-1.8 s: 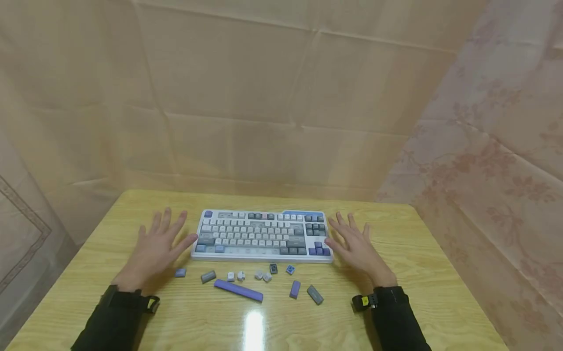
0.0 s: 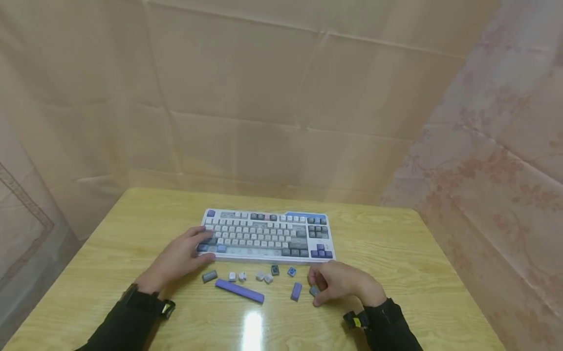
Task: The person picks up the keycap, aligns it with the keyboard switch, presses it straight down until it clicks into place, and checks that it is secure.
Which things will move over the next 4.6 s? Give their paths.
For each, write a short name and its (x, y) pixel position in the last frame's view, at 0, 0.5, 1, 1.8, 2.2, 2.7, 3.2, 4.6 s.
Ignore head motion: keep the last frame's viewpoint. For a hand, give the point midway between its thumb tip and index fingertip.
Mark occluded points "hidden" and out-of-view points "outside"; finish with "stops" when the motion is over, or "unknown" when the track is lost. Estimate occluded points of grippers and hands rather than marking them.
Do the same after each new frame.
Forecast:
long gray keycap: (315, 292) (316, 290) (310, 279) (304, 236) (301, 238) stops
right hand: (314, 294) (314, 290) (309, 280) (301, 241) stops

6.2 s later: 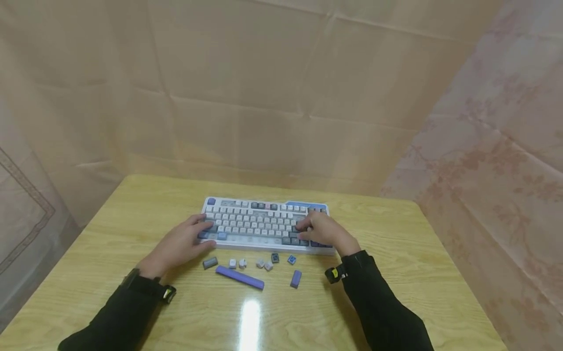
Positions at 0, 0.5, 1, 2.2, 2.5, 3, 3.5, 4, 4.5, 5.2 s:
medium-length purple keycap: (296, 279) (296, 279) (296, 279) (296, 279) (296, 279) (297, 280) (297, 281) (294, 280) (294, 280) (297, 234)
right hand: (297, 233) (296, 238) (296, 241) (293, 257) (295, 270) (296, 281) (293, 283) (294, 284) (294, 284) (295, 239)

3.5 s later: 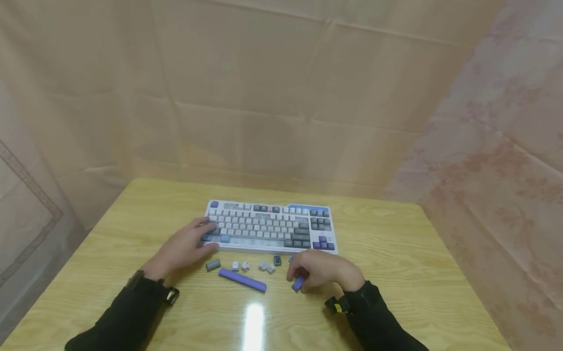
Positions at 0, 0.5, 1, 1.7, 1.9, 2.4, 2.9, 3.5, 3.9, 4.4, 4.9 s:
medium-length purple keycap: (299, 283) (296, 282) (296, 282) (299, 236) (301, 229) (303, 220) stops
right hand: (295, 285) (296, 286) (296, 286) (297, 241) (300, 230) (302, 221) stops

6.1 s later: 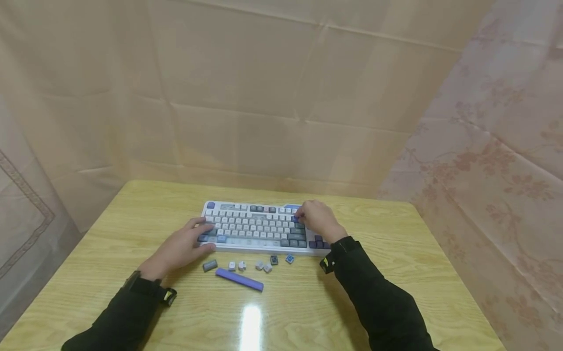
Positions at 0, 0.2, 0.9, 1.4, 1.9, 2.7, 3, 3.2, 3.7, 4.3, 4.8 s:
right hand: (298, 218) (298, 218) (297, 221) (296, 223) (295, 224) (294, 225) (292, 225) (282, 228) (265, 265) (264, 274) (266, 276)

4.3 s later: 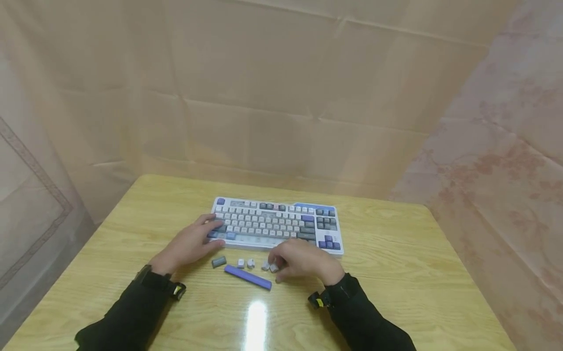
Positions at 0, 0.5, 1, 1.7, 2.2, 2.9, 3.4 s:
small white keycap: (274, 267) (274, 270) (273, 270) (273, 269) (272, 268) (271, 264) (273, 255)
right hand: (272, 273) (274, 275) (271, 275) (270, 274) (272, 273) (269, 269) (272, 256)

